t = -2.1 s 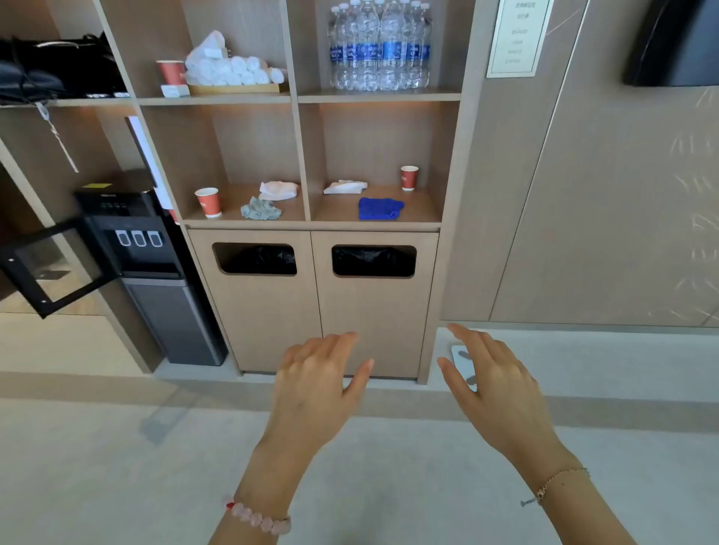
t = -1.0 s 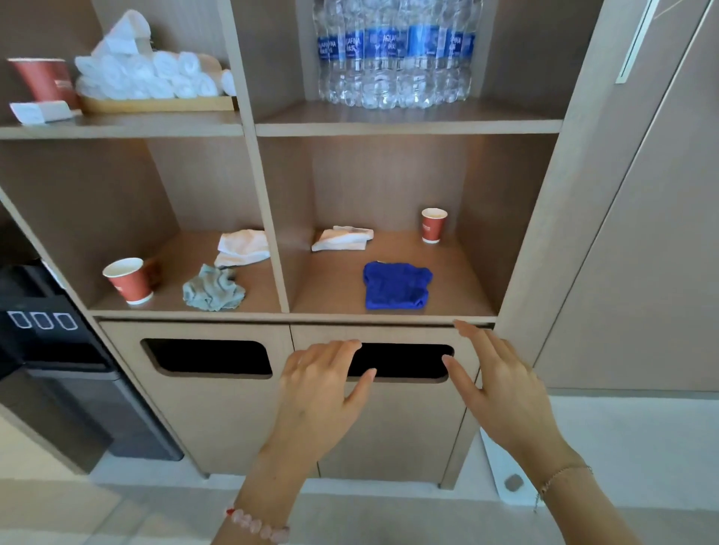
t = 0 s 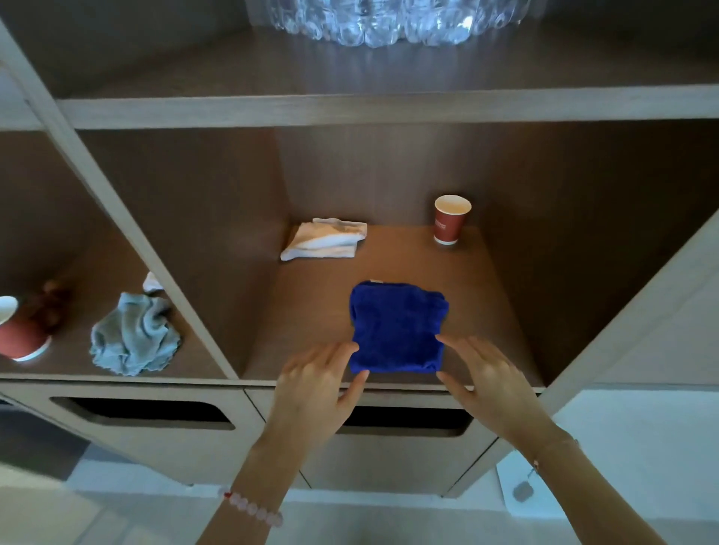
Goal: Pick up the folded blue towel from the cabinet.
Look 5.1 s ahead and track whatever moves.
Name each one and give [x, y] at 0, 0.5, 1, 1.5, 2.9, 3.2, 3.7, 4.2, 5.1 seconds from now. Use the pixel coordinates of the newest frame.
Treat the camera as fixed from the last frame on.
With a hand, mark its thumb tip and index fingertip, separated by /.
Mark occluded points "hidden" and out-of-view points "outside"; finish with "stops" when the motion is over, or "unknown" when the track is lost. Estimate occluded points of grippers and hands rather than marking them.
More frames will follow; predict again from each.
blue towel: [397, 327] [397, 327] [399, 325] [406, 334] [402, 320] [403, 321] [413, 309] [456, 335] [665, 490]
left hand: [363, 372]/[356, 353] [355, 369]/[352, 357] [385, 392]/[382, 351] [370, 374]/[376, 363] [362, 308]/[361, 298] [354, 316]/[355, 306] [353, 312]/[354, 299] [389, 321]/[389, 300] [574, 421]/[572, 389]
right hand: [437, 376]/[436, 339] [435, 376]/[424, 342] [429, 348]/[423, 343] [444, 351]/[436, 341] [417, 348]/[414, 311] [423, 344]/[418, 310] [428, 321]/[431, 306] [474, 339]/[479, 322] [716, 534]/outside

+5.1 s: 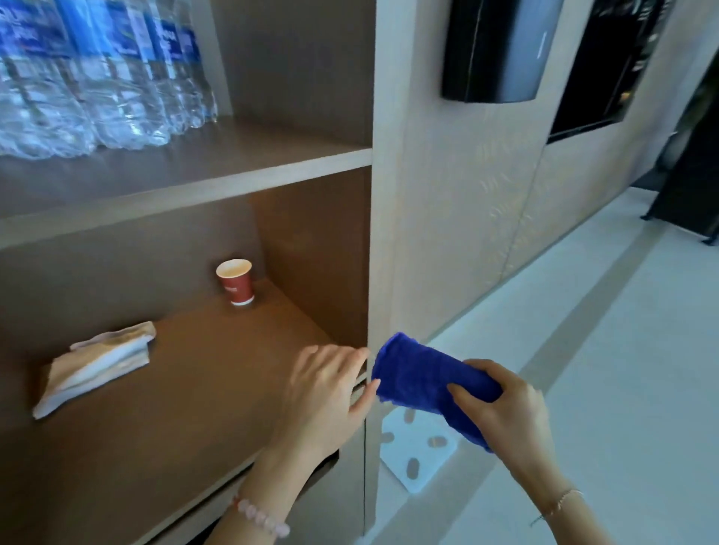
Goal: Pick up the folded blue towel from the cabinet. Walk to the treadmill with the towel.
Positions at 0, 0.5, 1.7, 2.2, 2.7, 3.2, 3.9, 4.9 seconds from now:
blue towel: [436, 384] outside hidden hidden hidden hidden hidden hidden
left hand: [375, 378]/[367, 358] [547, 498]/[539, 462] unknown
right hand: [460, 389]/[454, 374] outside unknown

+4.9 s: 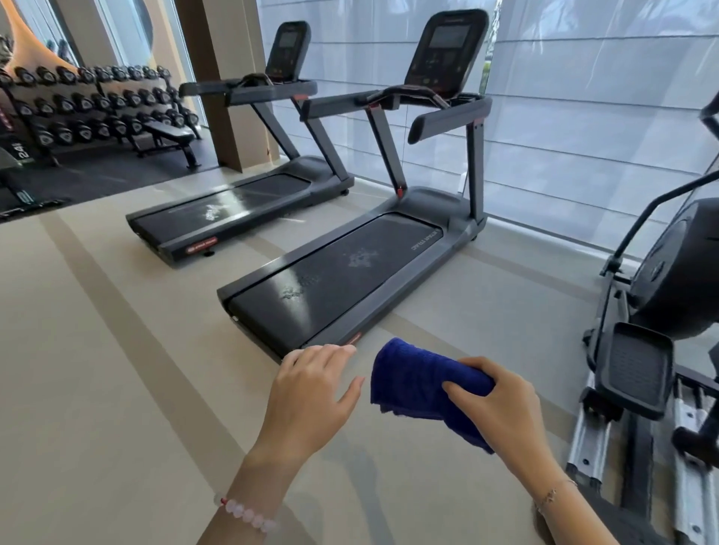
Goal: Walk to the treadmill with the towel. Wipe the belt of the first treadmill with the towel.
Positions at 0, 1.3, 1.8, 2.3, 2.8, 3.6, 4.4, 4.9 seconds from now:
blue towel: [431, 388] [372, 189] [362, 180] [340, 195] [323, 224] [316, 278] [317, 303] [310, 308]
left hand: [360, 376]/[354, 354] [345, 191]/[338, 193] [341, 180]/[334, 184] [321, 199]/[314, 199] [310, 234]/[304, 235] [316, 300]/[310, 303] [322, 326]/[314, 328] [322, 329]/[314, 332]
right hand: [453, 386]/[447, 372] [379, 190]/[376, 182] [366, 179]/[364, 173] [345, 194]/[342, 190] [327, 223]/[324, 219] [319, 277]/[317, 275] [323, 307]/[315, 301] [318, 312]/[309, 310]

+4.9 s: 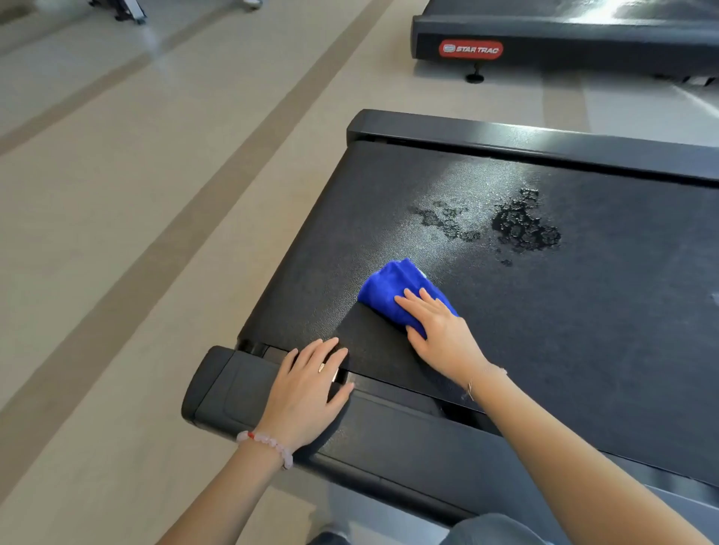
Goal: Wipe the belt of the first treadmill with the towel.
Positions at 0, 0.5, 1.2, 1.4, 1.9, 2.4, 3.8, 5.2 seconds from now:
blue towel: [406, 296] [450, 317] [446, 238] [429, 262] [360, 326] [353, 218] [344, 195] [361, 289]
left hand: [348, 381]/[341, 358] [354, 382]/[346, 360] [336, 366]/[333, 342] [328, 370]/[324, 347] [308, 386]/[295, 358] [307, 356]/[299, 333] [332, 302]/[327, 282] [320, 340]/[319, 334]
right hand: [408, 325]/[398, 295] [470, 353]/[459, 319] [447, 261]/[445, 239] [433, 284]/[429, 260] [363, 366]/[351, 335] [359, 236]/[350, 217] [358, 208]/[345, 193] [370, 317]/[354, 296]

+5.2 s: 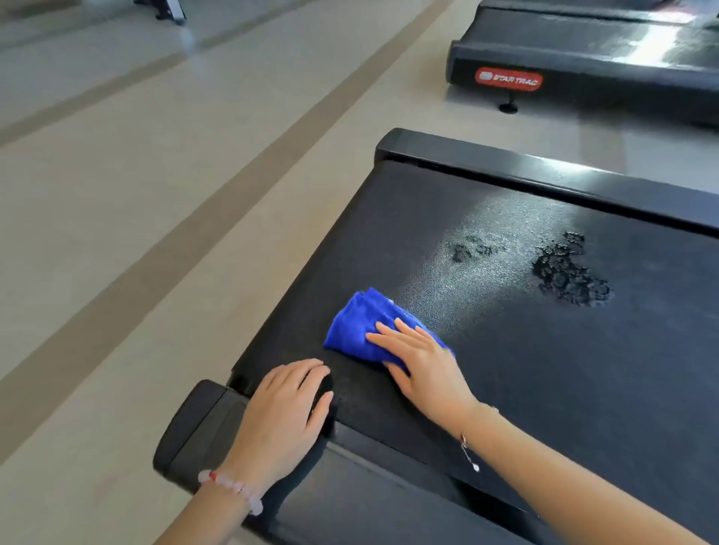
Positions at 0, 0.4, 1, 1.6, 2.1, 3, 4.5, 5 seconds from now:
blue towel: [380, 330] [379, 361] [446, 219] [468, 177] [460, 238] [406, 408] [510, 201] [538, 205]
left hand: [327, 392]/[326, 379] [343, 410]/[336, 390] [411, 317]/[405, 298] [420, 299]/[414, 281] [401, 349]/[395, 326] [355, 459]/[338, 403] [475, 321]/[463, 296] [486, 322]/[473, 300]
right hand: [388, 365]/[370, 338] [403, 392]/[380, 366] [463, 236]/[449, 218] [477, 193]/[468, 178] [472, 261]/[458, 240] [422, 452]/[402, 420] [524, 219]/[513, 202] [549, 225]/[539, 207]

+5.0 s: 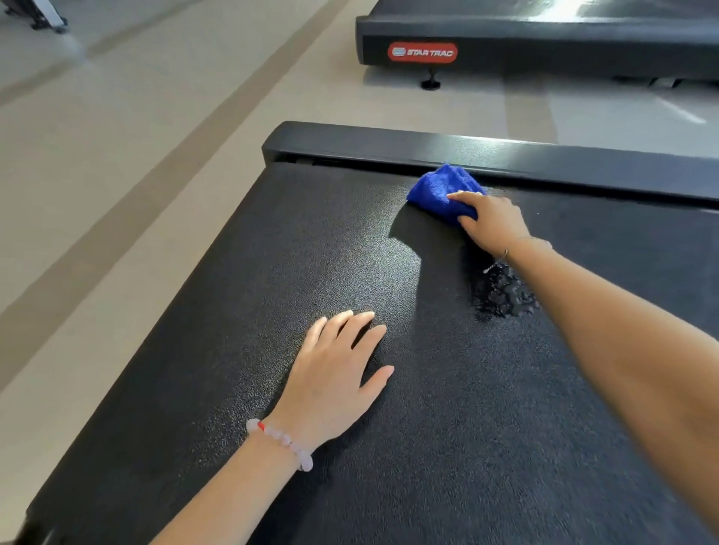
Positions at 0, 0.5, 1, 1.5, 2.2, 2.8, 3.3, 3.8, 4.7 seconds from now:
blue towel: [447, 194] [446, 271] [432, 359] [400, 503] outside outside outside [492, 377] [533, 189]
left hand: [386, 364]/[375, 332] [377, 451]/[365, 407] [341, 531]/[331, 476] outside/[286, 502] outside/[230, 529] outside outside/[355, 543] [418, 478]/[412, 429] [462, 339]/[452, 310]
right hand: [463, 217]/[450, 196] [468, 297]/[450, 270] [459, 398]/[433, 361] outside/[402, 521] outside outside outside [528, 407]/[490, 373] [553, 206]/[536, 185]

